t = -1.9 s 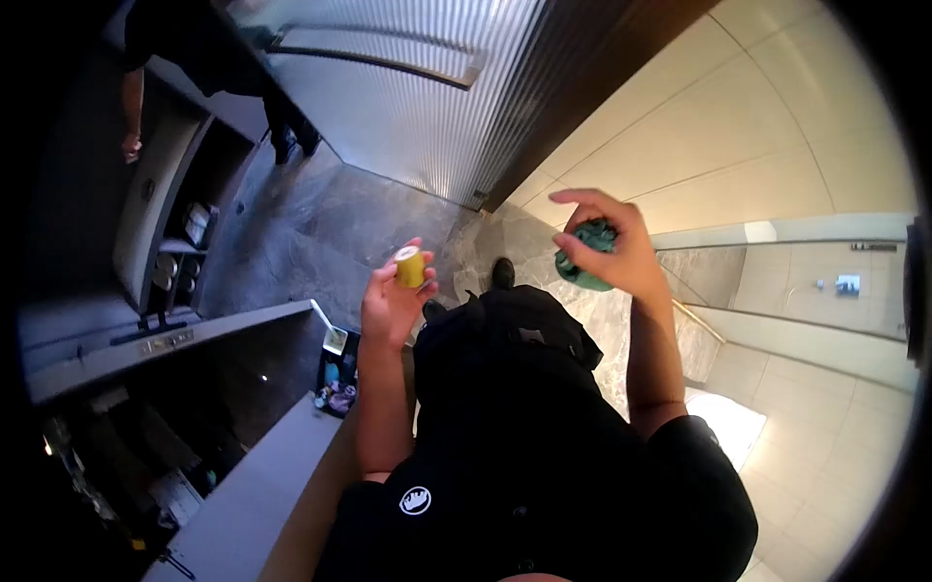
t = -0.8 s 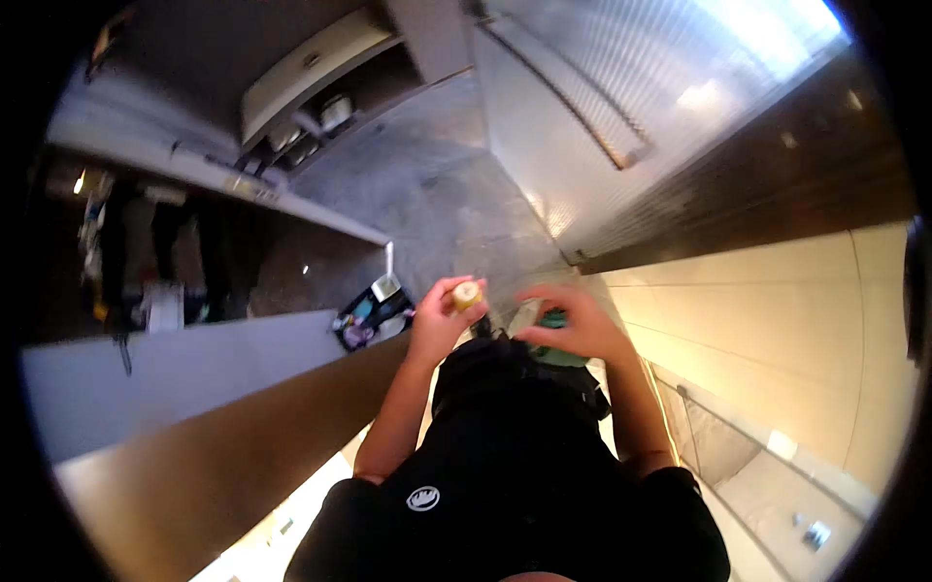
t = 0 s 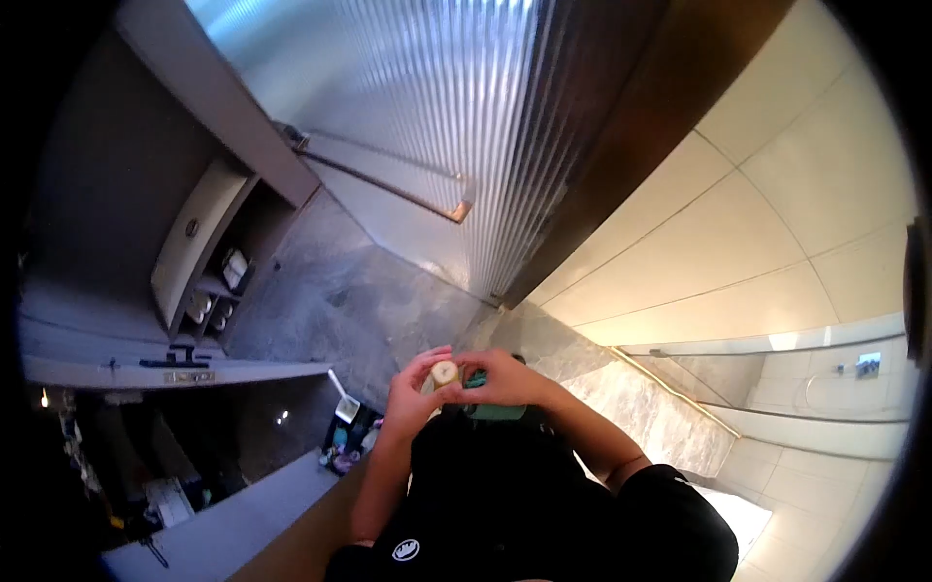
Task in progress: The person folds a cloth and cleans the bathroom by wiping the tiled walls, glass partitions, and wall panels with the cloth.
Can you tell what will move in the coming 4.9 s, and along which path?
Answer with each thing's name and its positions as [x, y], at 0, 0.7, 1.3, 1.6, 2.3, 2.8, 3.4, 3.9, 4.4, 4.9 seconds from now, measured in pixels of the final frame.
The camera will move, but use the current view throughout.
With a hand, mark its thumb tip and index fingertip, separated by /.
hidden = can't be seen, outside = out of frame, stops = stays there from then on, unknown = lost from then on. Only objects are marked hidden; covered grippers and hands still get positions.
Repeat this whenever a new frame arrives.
green cleaning cloth: [494, 399] [533, 363] hidden hidden hidden hidden [567, 403] [577, 408] hidden hidden
small yellow bottle: [444, 375] hidden hidden [402, 466] hidden hidden hidden hidden hidden hidden
left hand: [460, 387]/[449, 356] [405, 414]/[400, 420] [419, 444]/[414, 444] [417, 461]/[416, 457] [425, 433]/[424, 431] [425, 400]/[419, 397] [475, 378]/[465, 371] [455, 388]/[443, 383] [453, 407]/[437, 403] [448, 401]/[428, 403]
right hand: [454, 397]/[445, 366] [509, 339]/[519, 325] [560, 414]/[564, 411] [563, 414]/[565, 410] [555, 407]/[558, 400] [548, 411]/[549, 409] [539, 404]/[538, 402] [547, 409]/[548, 408] [554, 406]/[555, 405] [559, 398]/[562, 398]

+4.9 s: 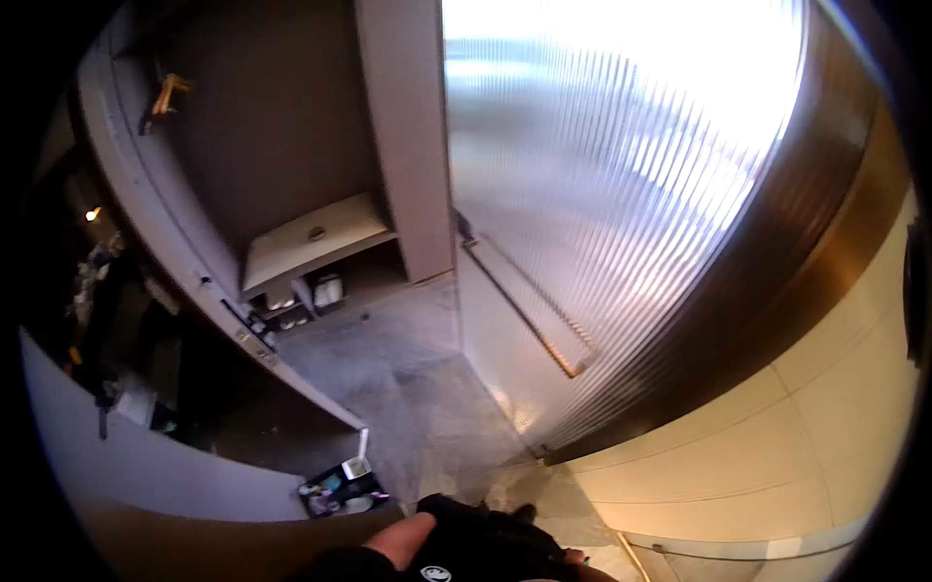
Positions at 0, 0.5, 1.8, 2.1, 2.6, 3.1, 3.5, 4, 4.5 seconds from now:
green cleaning cloth: hidden hidden hidden hidden hidden outside outside [520, 514] [487, 513]
left hand: [482, 512]/[459, 507] [473, 518]/[452, 511] [481, 514]/[459, 510] [479, 513]/[458, 507] [481, 520]/[463, 510] [466, 528]/[464, 524] [411, 518]/[411, 512] [500, 512]/[504, 501] [486, 525]/[490, 500]
right hand: [560, 556]/[563, 557] [560, 557]/[563, 560] [560, 554]/[566, 555] [559, 553]/[565, 554] [555, 564]/[561, 564] [544, 574]/[544, 574] [579, 572]/[586, 581] [535, 507]/[532, 495] [493, 519]/[501, 507]

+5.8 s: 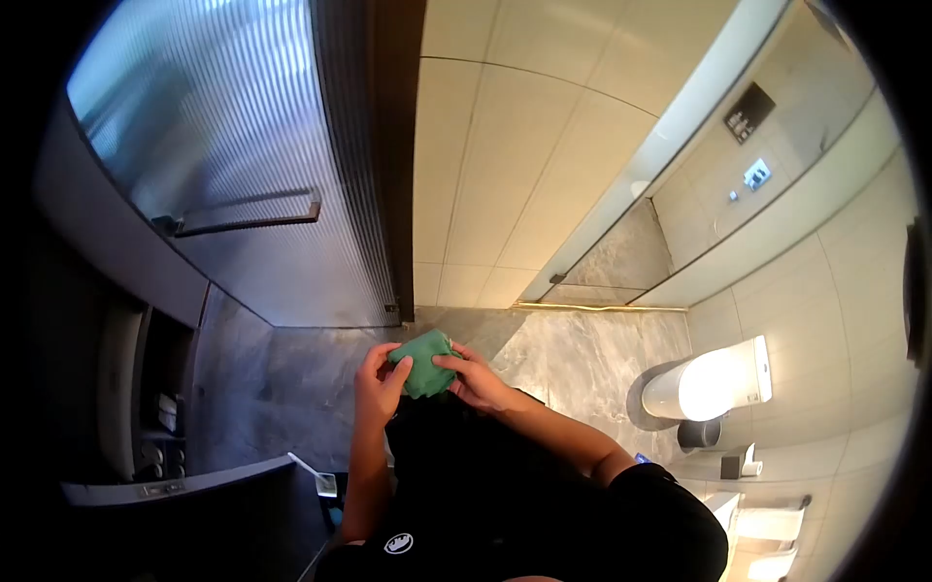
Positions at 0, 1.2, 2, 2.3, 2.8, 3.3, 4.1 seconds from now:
green cleaning cloth: [424, 364] [430, 364] [410, 360] [396, 357] [406, 357] [409, 367] [412, 366]
left hand: [408, 359]/[401, 347] [377, 564]/[398, 516] [406, 359]/[389, 343] [390, 357]/[374, 342] [400, 359]/[386, 348] [400, 364]/[386, 355] [401, 366]/[385, 356]
right hand: [438, 356]/[428, 344] [442, 352]/[431, 348] [421, 346]/[413, 343] [415, 345]/[412, 343] [431, 352]/[428, 342] [432, 352]/[428, 344] [440, 346]/[435, 338]

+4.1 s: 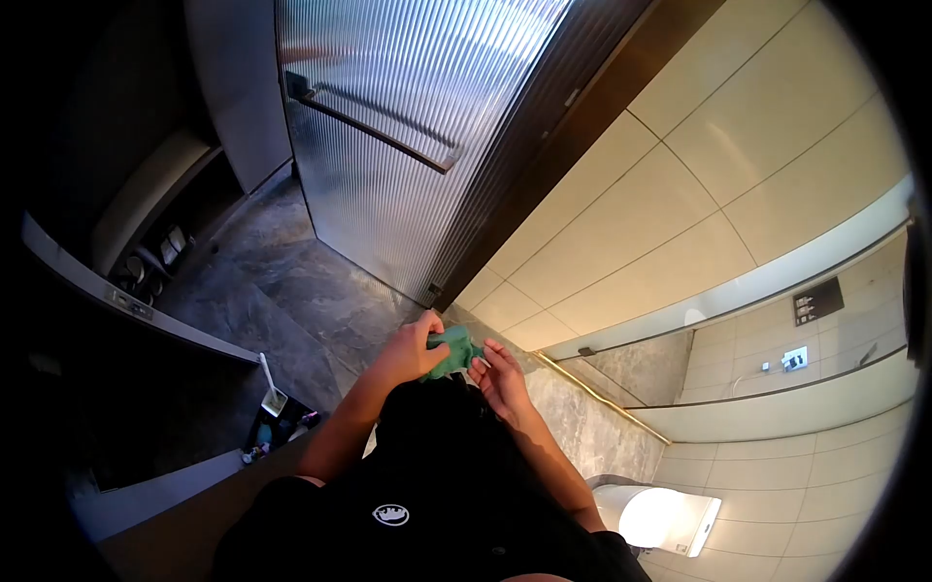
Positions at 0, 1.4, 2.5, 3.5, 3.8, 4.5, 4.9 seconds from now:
green cleaning cloth: [453, 352] [451, 340] [444, 333] [435, 316] [442, 335] [465, 353] [464, 342]
left hand: [446, 346]/[435, 329] [456, 367]/[453, 349] [442, 347]/[442, 341] [440, 334]/[420, 328] [443, 355]/[438, 326] [456, 343]/[455, 324] [450, 332]/[447, 299]
right hand: [489, 350]/[487, 340] [468, 360]/[470, 342] [465, 364]/[470, 346] [468, 359]/[474, 338] [470, 355]/[480, 332] stops

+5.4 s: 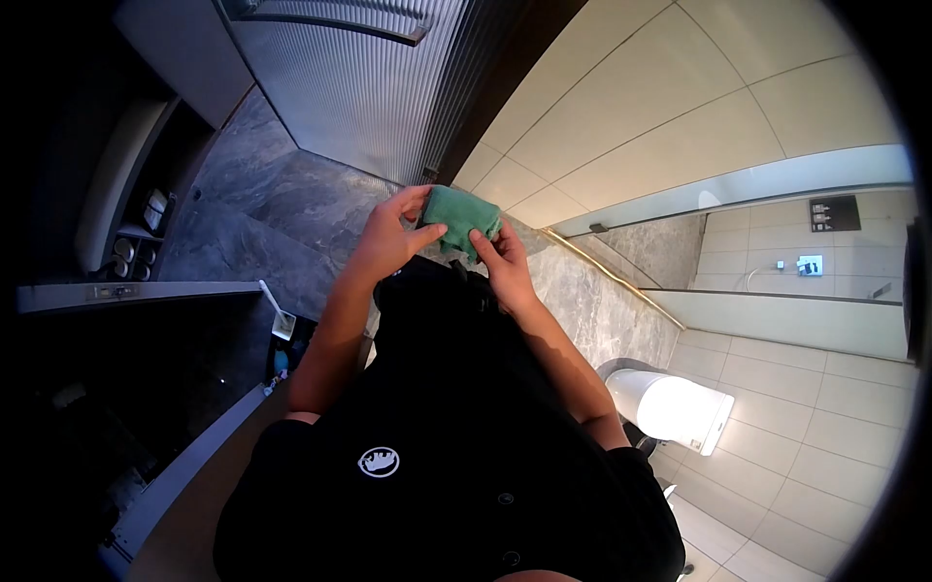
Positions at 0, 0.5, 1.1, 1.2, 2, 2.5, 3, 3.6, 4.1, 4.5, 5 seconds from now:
green cleaning cloth: [459, 220] [468, 228] [451, 234] [451, 215] [459, 235] [455, 236] [439, 223] [626, 155] [777, 107] outside [816, 136]
left hand: [442, 228]/[435, 185] [455, 229]/[442, 211] [453, 234]/[426, 222] [456, 232]/[427, 220] [453, 238]/[441, 203] [447, 239]/[443, 218] [439, 223]/[434, 194] [538, 87]/[537, 63] outside outside outside
right hand: [474, 234]/[474, 213] [487, 228]/[480, 215] [476, 223]/[449, 225] [479, 218]/[454, 221] [476, 232]/[466, 214] [465, 239]/[463, 220] [446, 231]/[447, 219] [625, 165]/[629, 161] [764, 107]/[771, 117] outside [813, 128]/[811, 141]

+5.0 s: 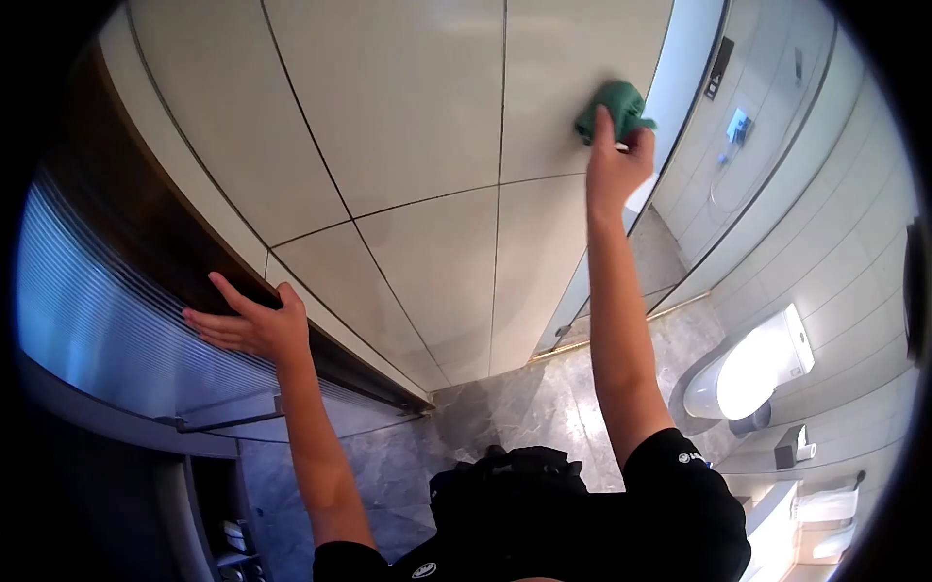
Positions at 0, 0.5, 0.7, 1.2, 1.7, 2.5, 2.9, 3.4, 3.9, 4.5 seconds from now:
green cleaning cloth: [615, 113] [266, 160] [504, 82] [528, 83] [520, 160] [520, 124] [528, 252] [566, 170] [566, 254] [479, 257]
left hand: [271, 282]/[209, 270] [276, 282]/[211, 270] [276, 282]/[212, 270] [276, 279]/[212, 269] [292, 276]/[225, 258] [295, 269]/[231, 252] [290, 269]/[227, 256] [277, 272]/[216, 265] [277, 270]/[209, 267] [281, 271]/[218, 265]
right hand: [602, 112]/[616, 126] [281, 195]/[284, 175] [493, 103]/[516, 97] [530, 102]/[538, 79] [542, 173]/[533, 165] [532, 134]/[530, 123] [542, 260]/[536, 257] [581, 179]/[572, 164] [580, 263]/[578, 261] [498, 266]/[488, 265]

